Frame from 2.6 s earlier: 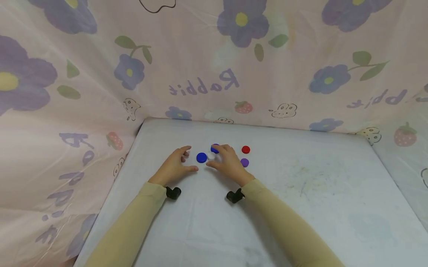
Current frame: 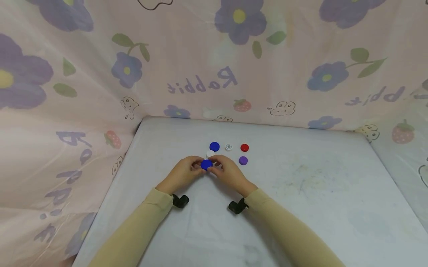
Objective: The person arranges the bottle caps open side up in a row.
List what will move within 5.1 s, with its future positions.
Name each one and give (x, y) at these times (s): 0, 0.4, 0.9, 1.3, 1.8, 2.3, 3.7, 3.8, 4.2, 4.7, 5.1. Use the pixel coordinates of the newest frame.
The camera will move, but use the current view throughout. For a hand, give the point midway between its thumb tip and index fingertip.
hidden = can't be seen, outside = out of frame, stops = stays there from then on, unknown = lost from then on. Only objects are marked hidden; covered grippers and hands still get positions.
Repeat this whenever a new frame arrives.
blue bottle cap: (207, 164) (207, 163) (206, 163) (206, 163) (206, 164) (205, 165) (203, 173) stops
left hand: (206, 167) (205, 165) (204, 164) (204, 164) (204, 164) (203, 164) (202, 173) (202, 173) (200, 167) (205, 156) (208, 156)
right hand: (210, 164) (210, 163) (210, 162) (211, 162) (210, 164) (208, 167) (207, 175) (207, 175) (208, 170) (213, 157) (214, 157)

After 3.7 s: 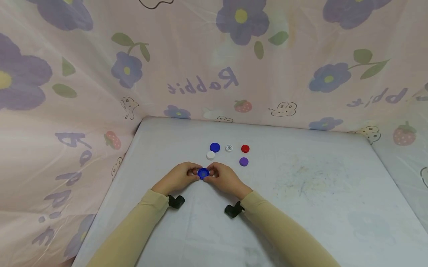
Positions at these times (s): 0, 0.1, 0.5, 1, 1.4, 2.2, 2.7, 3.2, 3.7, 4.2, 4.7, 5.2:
left hand: (202, 174) (202, 174) (200, 168) (206, 157) (209, 157) (209, 158) (209, 157) (211, 163) stops
right hand: (207, 176) (207, 176) (209, 171) (213, 158) (214, 158) (213, 158) (214, 158) (215, 163) unknown

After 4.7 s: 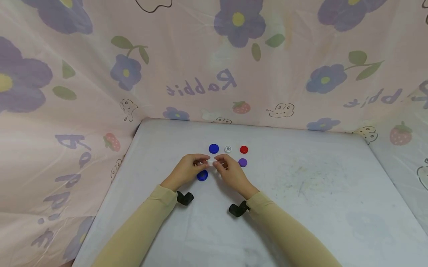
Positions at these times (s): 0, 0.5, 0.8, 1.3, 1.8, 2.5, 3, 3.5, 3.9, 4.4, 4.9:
white bottle cap: (211, 161) (212, 160) (212, 159) (212, 161) (212, 162) (212, 164) (212, 165) (212, 168) (211, 172) stops
left hand: (211, 163) (211, 162) (212, 162) (212, 161) (211, 161) (211, 162) (211, 166) (212, 172) (211, 176) (209, 178) (208, 178)
right hand: (215, 162) (216, 161) (217, 161) (217, 163) (217, 163) (215, 166) (214, 167) (215, 171) (215, 174) (214, 176) (214, 177)

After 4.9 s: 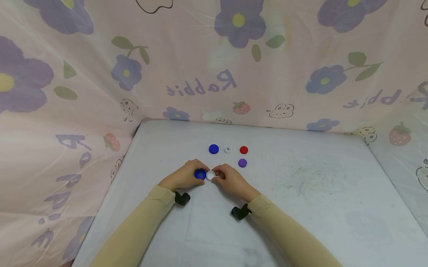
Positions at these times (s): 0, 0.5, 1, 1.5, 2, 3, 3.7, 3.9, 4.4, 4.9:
blue bottle cap: (214, 149) (214, 149) (214, 149) (214, 149) (213, 148) (211, 147) (216, 157) stops
left hand: (208, 178) (208, 171) (208, 151) (212, 148) (212, 151) (210, 149) (215, 158) stops
right hand: (214, 177) (216, 169) (219, 151) (218, 148) (218, 149) (215, 148) (220, 158) stops

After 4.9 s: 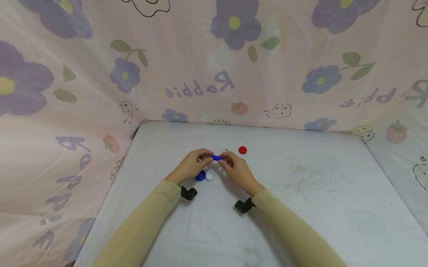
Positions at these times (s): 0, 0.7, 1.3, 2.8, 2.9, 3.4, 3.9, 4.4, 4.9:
blue bottle cap: (216, 158) (215, 160) (216, 161) (220, 176) stops
left hand: (215, 158) (214, 160) (215, 160) (220, 178) (220, 179) (219, 178) (224, 173) (236, 167) (240, 166)
right hand: (221, 160) (221, 161) (220, 164) (224, 179) (224, 179) (223, 179) (234, 175) (248, 167) (249, 165)

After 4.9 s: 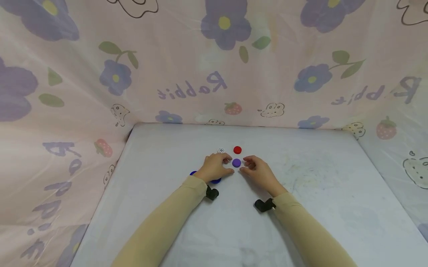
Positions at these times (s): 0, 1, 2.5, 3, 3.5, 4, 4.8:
purple bottle cap: (236, 162) (234, 165) (228, 164) stops
left hand: (235, 166) (236, 167) (230, 165) (228, 163) stops
right hand: (244, 165) (239, 167) (232, 166) stops

